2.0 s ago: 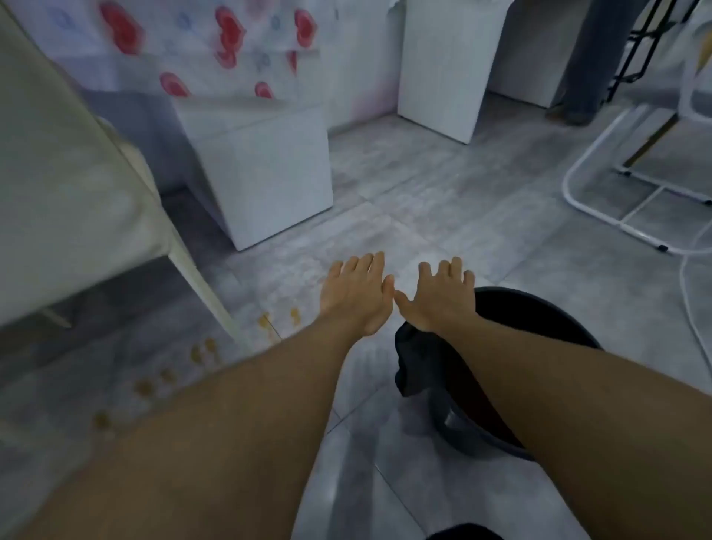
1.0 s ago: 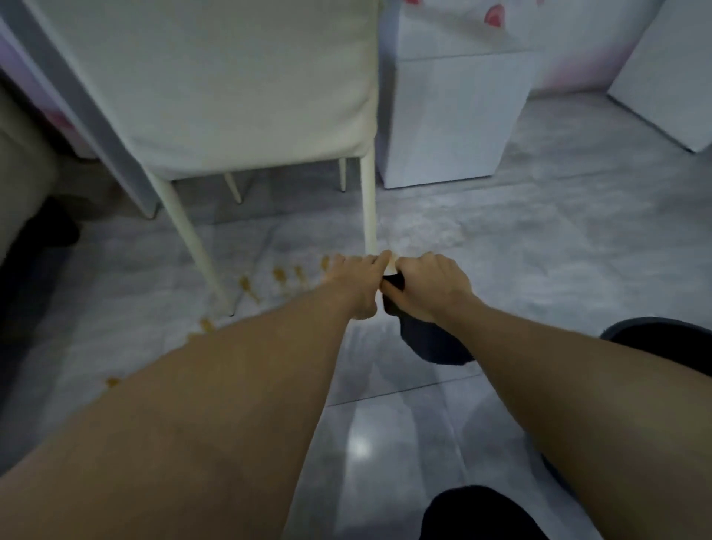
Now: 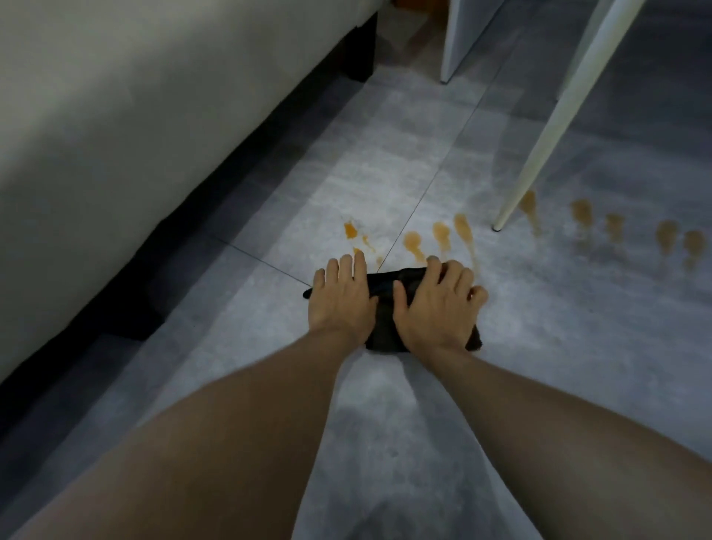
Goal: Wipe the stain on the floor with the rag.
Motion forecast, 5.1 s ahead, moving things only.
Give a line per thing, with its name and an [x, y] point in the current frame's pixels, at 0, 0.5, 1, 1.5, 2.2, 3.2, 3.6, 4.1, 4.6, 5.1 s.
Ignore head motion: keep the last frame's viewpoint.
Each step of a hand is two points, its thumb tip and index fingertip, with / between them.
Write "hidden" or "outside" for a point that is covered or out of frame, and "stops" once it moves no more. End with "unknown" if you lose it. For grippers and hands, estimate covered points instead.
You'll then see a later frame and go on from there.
dark cleaning rag: [394, 310] [410, 292] [401, 254] [382, 226] [395, 255] [475, 308] [447, 252] [476, 315] [562, 336] [588, 286]
left hand: [376, 292]/[358, 249] [340, 257]/[327, 234] [324, 254]/[312, 234] [323, 257]/[310, 233] [330, 262]/[320, 234] [401, 257]/[387, 233] [393, 257]/[389, 228] [410, 257]/[407, 229] [484, 257]/[472, 241] [494, 233]/[486, 207]
right hand: [400, 286]/[433, 272] [376, 275]/[429, 258] [376, 251]/[408, 219] [359, 224]/[383, 198] [371, 256]/[389, 225] [446, 276]/[477, 264] [413, 239]/[427, 215] [444, 297]/[458, 268] [527, 306]/[563, 288] [558, 260]/[586, 250]

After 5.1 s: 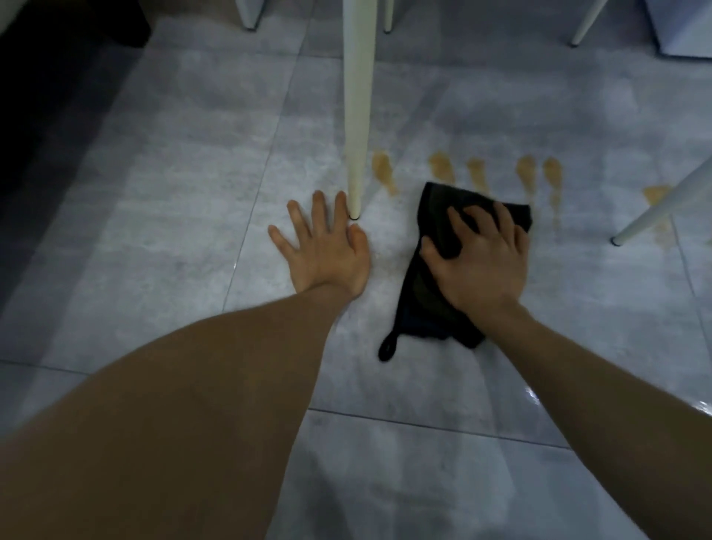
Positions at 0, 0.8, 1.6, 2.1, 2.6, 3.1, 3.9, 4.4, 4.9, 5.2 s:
dark cleaning rag: [465, 265] [427, 211] [510, 287] [528, 184] [485, 226] [499, 309] [622, 347] [691, 350] outside outside
left hand: [352, 224]/[336, 191] [351, 222]/[335, 189] [394, 241]/[387, 240] [439, 216]/[434, 184] [435, 225]/[430, 184] [435, 261]/[426, 226] [562, 301]/[554, 259] [641, 290]/[635, 253] [655, 269]/[636, 237] [655, 268]/[632, 232]
right hand: [429, 238]/[456, 214] [395, 191]/[414, 165] [479, 262]/[504, 233] [494, 166]/[524, 141] [454, 208]/[472, 179] [470, 286]/[488, 248] [589, 315]/[620, 283] [668, 318]/[694, 289] outside outside

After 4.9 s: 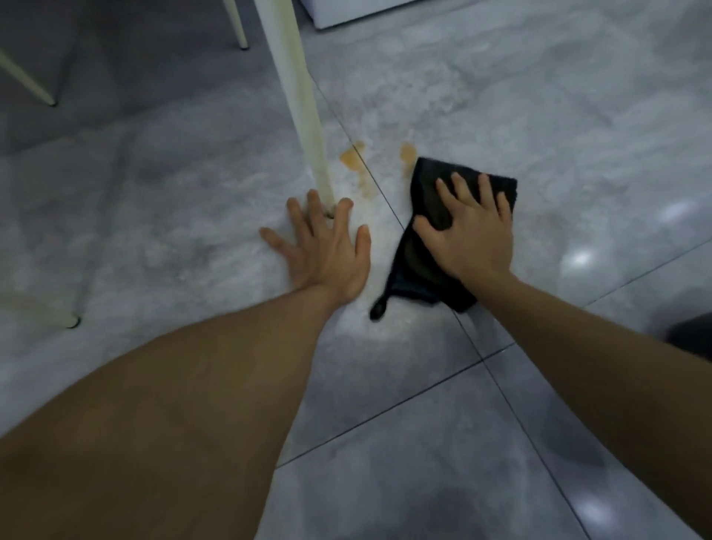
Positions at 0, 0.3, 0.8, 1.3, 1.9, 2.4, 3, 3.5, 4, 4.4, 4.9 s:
dark cleaning rag: [454, 234] [448, 190] [367, 171] [391, 213] [483, 277] [462, 296] [335, 300] [279, 278] [224, 285] [194, 373] [109, 459]
left hand: [362, 224]/[347, 201] [364, 223]/[343, 198] [355, 225]/[334, 224] [345, 231]/[331, 224] [365, 248]/[348, 236] [351, 264]/[339, 230] [242, 313]/[230, 281] [173, 327]/[153, 295] [144, 335]/[130, 296] [65, 412]/[45, 387] outside
right hand: [417, 218]/[441, 186] [409, 173]/[439, 146] [326, 163]/[335, 134] [362, 207]/[370, 177] [447, 259]/[468, 223] [423, 280]/[439, 239] [291, 292]/[304, 247] [228, 277]/[243, 232] [168, 294]/[182, 247] [142, 388]/[148, 331] [16, 485]/[51, 414]

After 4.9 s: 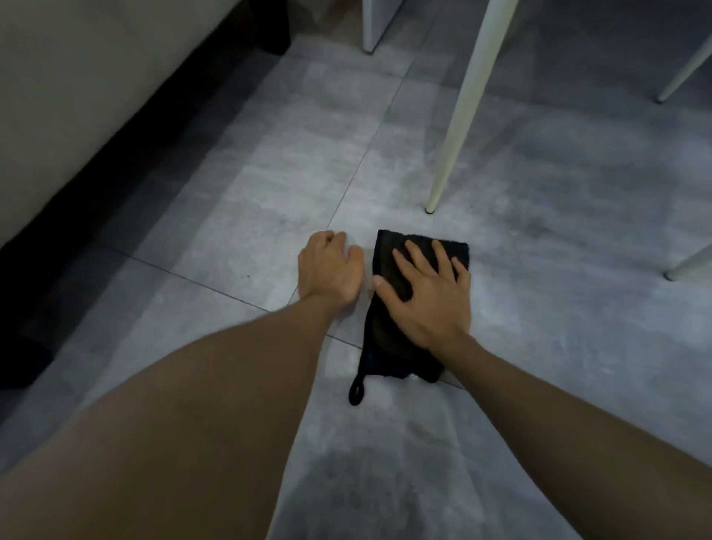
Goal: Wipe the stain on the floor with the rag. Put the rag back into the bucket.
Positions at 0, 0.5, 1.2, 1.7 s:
dark cleaning rag: [414, 306] [420, 318] outside hidden
left hand: [350, 246]/[342, 233] [409, 267]/[396, 248] outside unknown
right hand: [381, 278]/[396, 254] [431, 258]/[449, 262] outside unknown

